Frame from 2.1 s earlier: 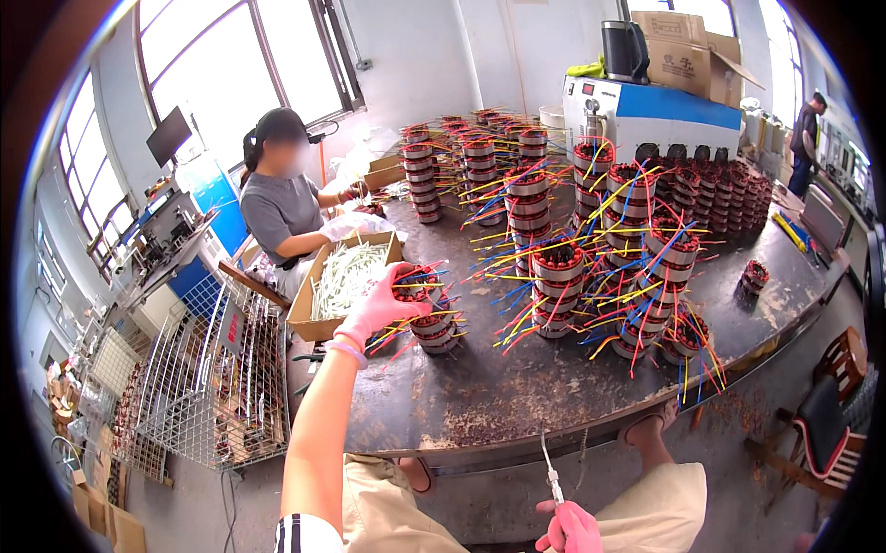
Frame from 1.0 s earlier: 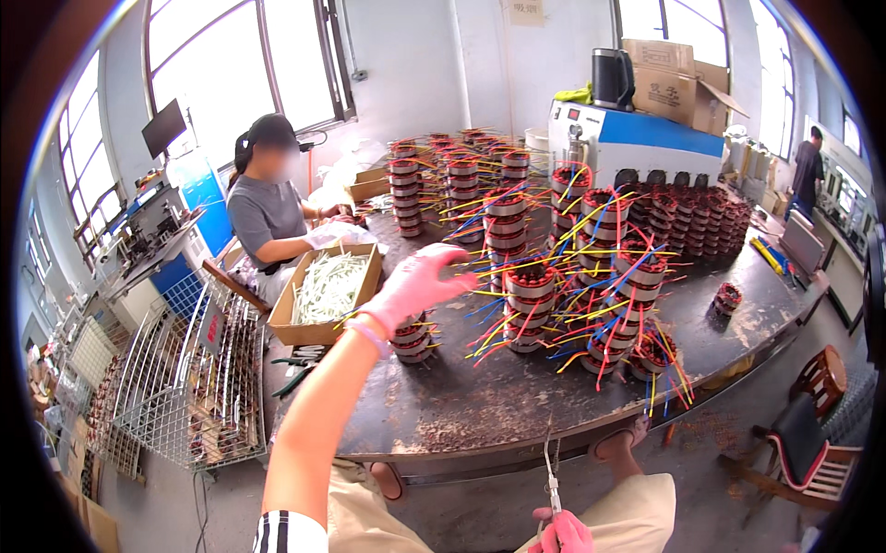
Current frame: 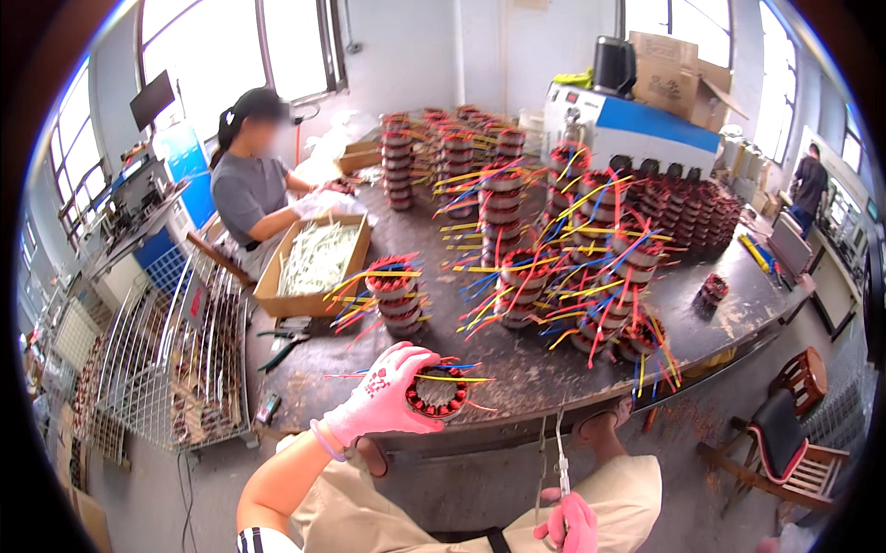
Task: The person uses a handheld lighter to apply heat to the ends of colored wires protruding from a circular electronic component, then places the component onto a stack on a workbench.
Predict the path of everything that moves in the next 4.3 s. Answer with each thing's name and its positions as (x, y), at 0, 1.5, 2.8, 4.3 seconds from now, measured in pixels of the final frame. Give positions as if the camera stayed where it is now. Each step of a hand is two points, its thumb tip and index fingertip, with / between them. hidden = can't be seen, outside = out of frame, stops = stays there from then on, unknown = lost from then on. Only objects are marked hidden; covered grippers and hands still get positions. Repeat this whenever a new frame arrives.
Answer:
handheld gas torch lighter: (565, 481) (519, 483) (507, 488) (474, 497)
round stator with colored wires: (436, 390) (402, 409) stops
left hand: (437, 422)/(438, 356) (421, 380)/(411, 378) (420, 412)/(399, 371) (406, 432)/(404, 371)
right hand: (572, 495)/(546, 500) (529, 497)/(502, 497) (517, 499)/(495, 505) (480, 510)/(464, 515)

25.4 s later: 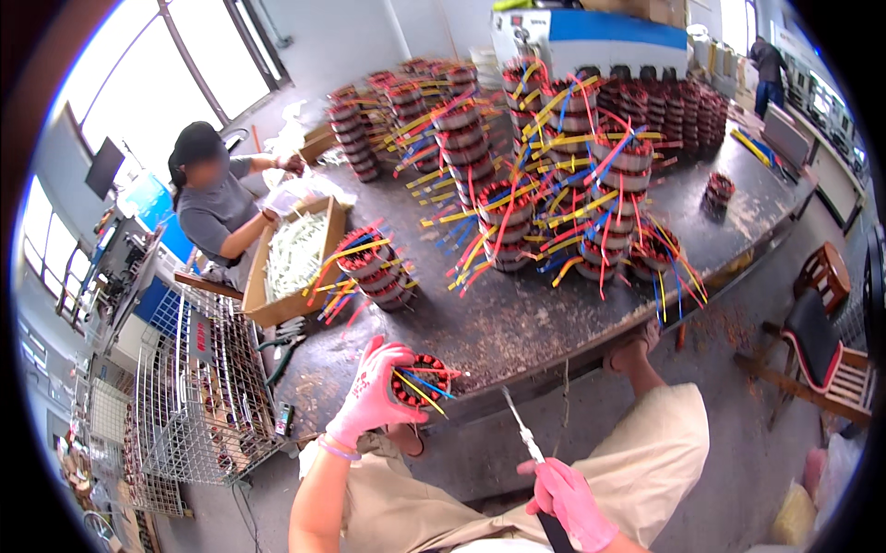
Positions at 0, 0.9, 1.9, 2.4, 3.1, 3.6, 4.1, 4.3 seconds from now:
handheld gas torch lighter: (533, 448) (570, 430) (562, 437) (597, 429) (603, 435) (531, 447) (519, 460) (512, 466)
round stator with colored wires: (419, 383) (356, 232) stops
round stator with colored wires: (505, 205) (505, 205) (505, 205) (515, 204) (484, 288) (411, 375) stops
left hand: (426, 416)/(415, 359) (369, 255)/(338, 220) (356, 257)/(342, 229) (522, 229)/(496, 190) (501, 331)/(480, 245) (433, 407)/(406, 343) (435, 405)/(405, 338) (419, 406)/(399, 344)
right hand: (544, 466)/(523, 471) (582, 440)/(554, 445) (574, 450)/(544, 455) (612, 437)/(581, 443) (614, 448)/(582, 451) (542, 461)/(522, 469) (527, 477)/(514, 481) (520, 479)/(506, 486)

